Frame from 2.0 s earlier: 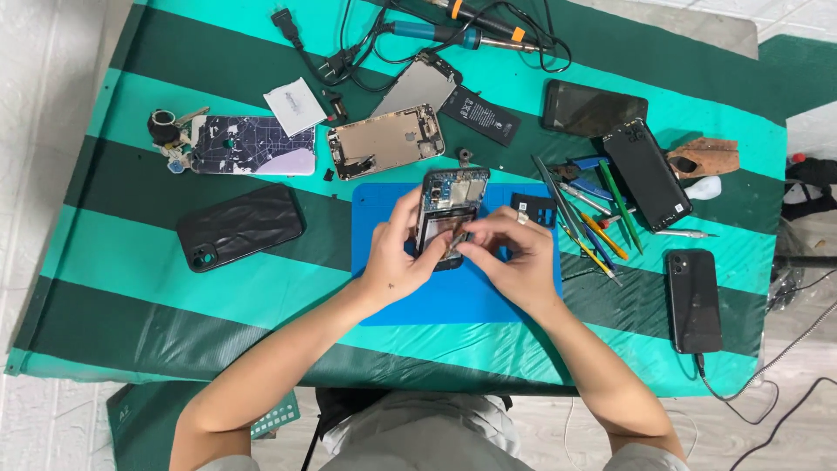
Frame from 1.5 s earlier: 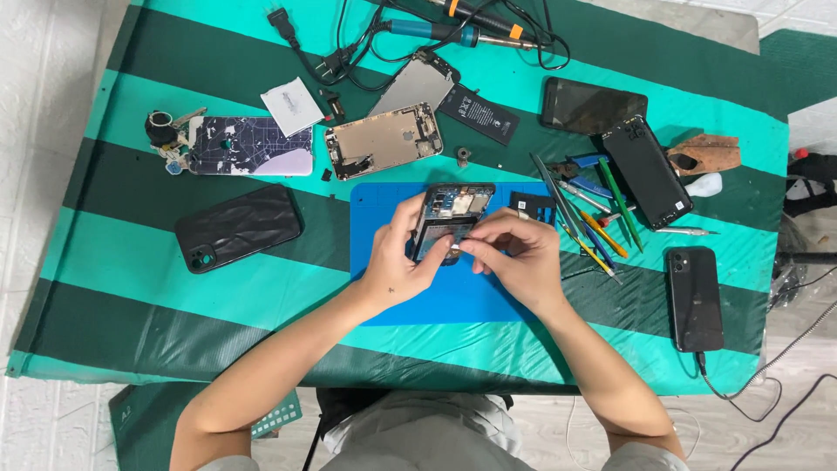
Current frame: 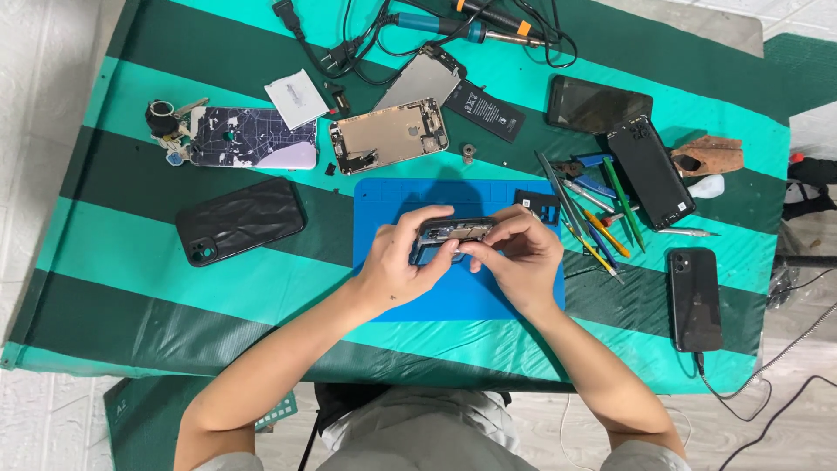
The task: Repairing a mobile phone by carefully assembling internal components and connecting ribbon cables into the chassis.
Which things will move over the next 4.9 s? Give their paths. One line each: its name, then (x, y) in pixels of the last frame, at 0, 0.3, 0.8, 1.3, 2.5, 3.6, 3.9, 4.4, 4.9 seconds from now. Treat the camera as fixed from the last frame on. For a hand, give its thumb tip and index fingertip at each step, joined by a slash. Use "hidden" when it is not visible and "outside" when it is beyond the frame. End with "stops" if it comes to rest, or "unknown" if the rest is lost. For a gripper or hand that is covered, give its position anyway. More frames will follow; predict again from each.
opened phone chassis with battery and orange ribbon cable: (451, 235) (447, 239) (456, 242) (450, 242) (456, 244) (481, 207) (480, 203) (477, 198) (472, 202)
left hand: (452, 240)/(448, 210) (449, 244)/(433, 200) (452, 252)/(459, 229) (449, 241)/(461, 219) (452, 251)/(452, 207) (465, 242)/(465, 185) (466, 241)/(461, 180) (464, 241)/(450, 174) (458, 232)/(449, 187)
right hand: (466, 243)/(488, 244) (465, 245)/(476, 224) (464, 246)/(467, 239) (465, 244)/(467, 234) (473, 240)/(474, 235) (511, 205)/(509, 199) (511, 210)/(511, 189) (472, 228)/(500, 180) (479, 223)/(496, 189)

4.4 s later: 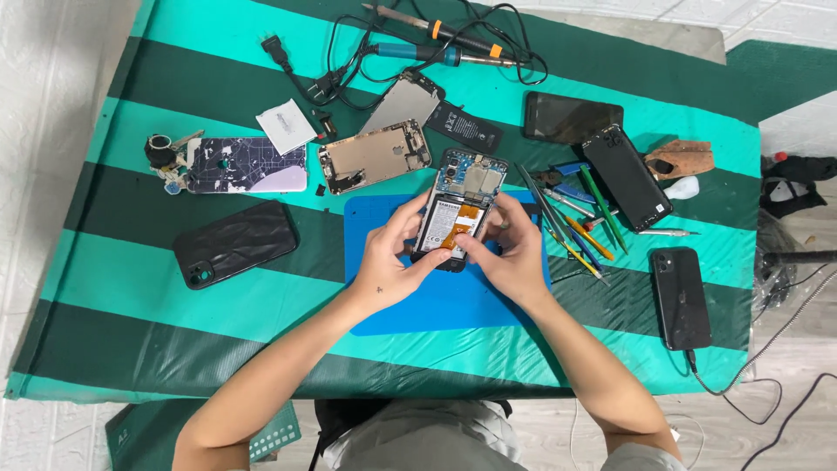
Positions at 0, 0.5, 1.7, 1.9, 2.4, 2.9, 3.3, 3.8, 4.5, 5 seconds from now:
opened phone chassis with battery and orange ribbon cable: (459, 209) (455, 214) (507, 181) (491, 188) (429, 204) (411, 215) (433, 265) (428, 262) (430, 261) (433, 255)
black precision screwdriver: hidden hidden (502, 274) (502, 274) (502, 274) (501, 250) (495, 204) (490, 185) (498, 182) (501, 197)
left hand: (449, 251)/(432, 188) (443, 243)/(432, 201) (415, 218)/(413, 187) (419, 214)/(417, 200) (433, 253)/(396, 156) (398, 266)/(404, 186) (406, 294)/(451, 240) (407, 292)/(440, 223) (410, 290)/(439, 221) (456, 273)/(460, 229)
right hand: (457, 239)/(480, 192) (464, 233)/(478, 200) (532, 196)/(533, 179) (514, 201)/(514, 184) (483, 232)/(465, 219) (499, 246)/(496, 224) (489, 207)/(496, 185) (474, 200)/(523, 156) (477, 195)/(529, 156) (476, 219)/(521, 156)

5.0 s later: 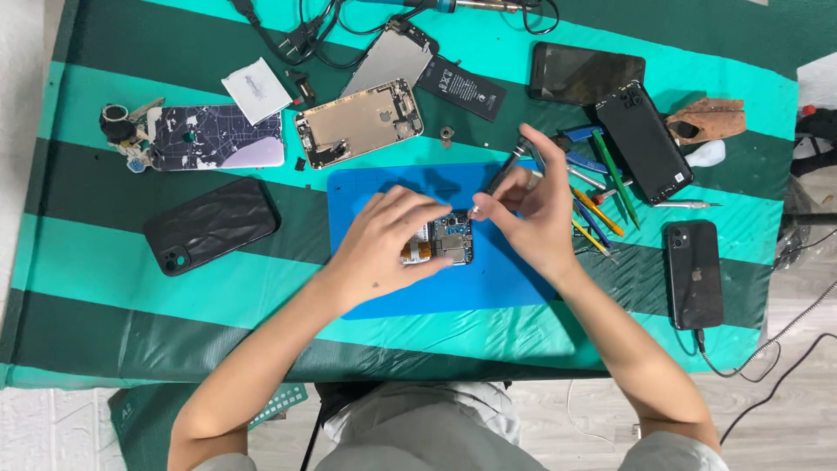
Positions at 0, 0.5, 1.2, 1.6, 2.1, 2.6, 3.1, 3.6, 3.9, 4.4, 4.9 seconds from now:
black precision screwdriver: (500, 177) (500, 201) (501, 205) (500, 209) (496, 227) (496, 208) (491, 192) stops
left hand: (449, 259)/(454, 210) (463, 247)/(458, 240) (448, 234)/(458, 239) (445, 234)/(454, 236) (443, 230)/(449, 236) (460, 248)/(448, 213) (461, 267)/(451, 218) stops
right hand: (472, 198)/(524, 125) (480, 219)/(545, 157) (479, 225)/(552, 164) (475, 227)/(553, 171) (476, 236)/(546, 202) (471, 224)/(545, 177) (481, 204)/(519, 160) (479, 211)/(503, 170) (474, 215)/(495, 177) (481, 210)/(512, 169) (481, 209)/(513, 168)

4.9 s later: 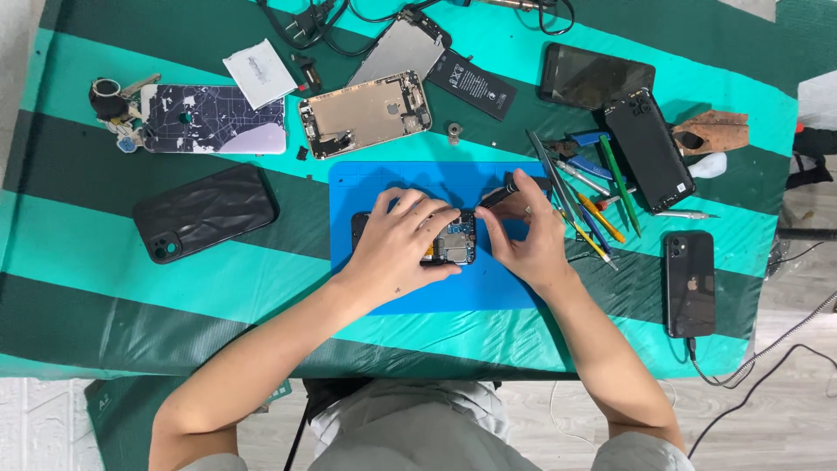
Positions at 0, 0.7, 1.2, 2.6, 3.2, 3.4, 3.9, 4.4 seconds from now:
black precision screwdriver: (496, 196) (481, 208) stops
left hand: (459, 264)/(457, 216) (460, 265)/(457, 216) (459, 263)/(458, 215) (430, 218)/(438, 179) stops
right hand: (486, 210)/(523, 169) (472, 216)/(487, 186) (480, 210)/(489, 197) (491, 209)/(497, 197) (473, 214)/(491, 190) (474, 212)/(488, 199) (481, 208)/(499, 194) (472, 214)/(491, 198)

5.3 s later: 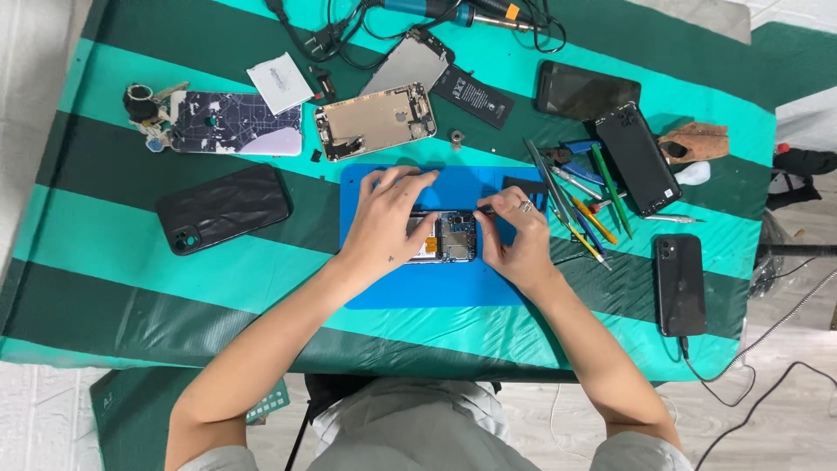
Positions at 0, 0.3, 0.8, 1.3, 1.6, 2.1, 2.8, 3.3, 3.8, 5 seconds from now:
black precision screwdriver: (487, 209) (484, 208) (491, 202) (489, 181) (484, 183) (488, 186) (486, 193) (487, 200) (502, 217) (506, 238)
left hand: (432, 214)/(438, 180) (431, 214)/(438, 179) (429, 212)/(438, 177) (424, 202)/(435, 170) (424, 205)/(434, 169) (427, 204)/(433, 169) (429, 199)/(433, 166) (431, 205)/(445, 175) (468, 246)/(464, 180) (462, 252)/(478, 196)
right hand: (480, 210)/(490, 199) (473, 211)/(487, 202) (479, 208)/(499, 184) (496, 184)/(516, 171) (488, 186)/(508, 174) (495, 187)/(516, 174) (496, 195)/(519, 182) (489, 201)/(514, 185) (484, 227)/(530, 182) (495, 246)/(531, 209)

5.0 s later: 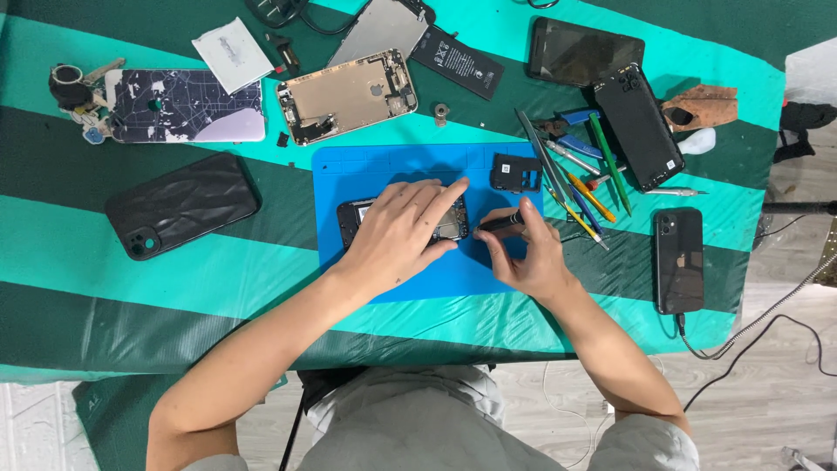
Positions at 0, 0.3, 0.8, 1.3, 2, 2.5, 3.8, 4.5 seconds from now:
black precision screwdriver: (498, 224) (496, 225) (493, 228) (483, 234) (484, 230) (490, 228) (489, 200) (493, 204)
black iPhone on charging cable: (679, 260) (679, 260) (679, 260) (679, 260) (679, 260) (679, 260) (682, 254) (753, 248)
left hand: (452, 241)/(466, 181) (452, 241)/(466, 181) (452, 241)/(465, 187) (453, 243)/(465, 193) (452, 244)/(464, 192) (453, 243)/(462, 194) (458, 220)/(449, 228) (462, 228)/(453, 236)
right hand: (487, 231)/(526, 193) (484, 233)/(518, 197) (479, 236)/(503, 203) (472, 237)/(485, 225) (483, 237)/(489, 219) (485, 232)/(507, 205) (642, 265)/(696, 251) (827, 279)/(753, 209)

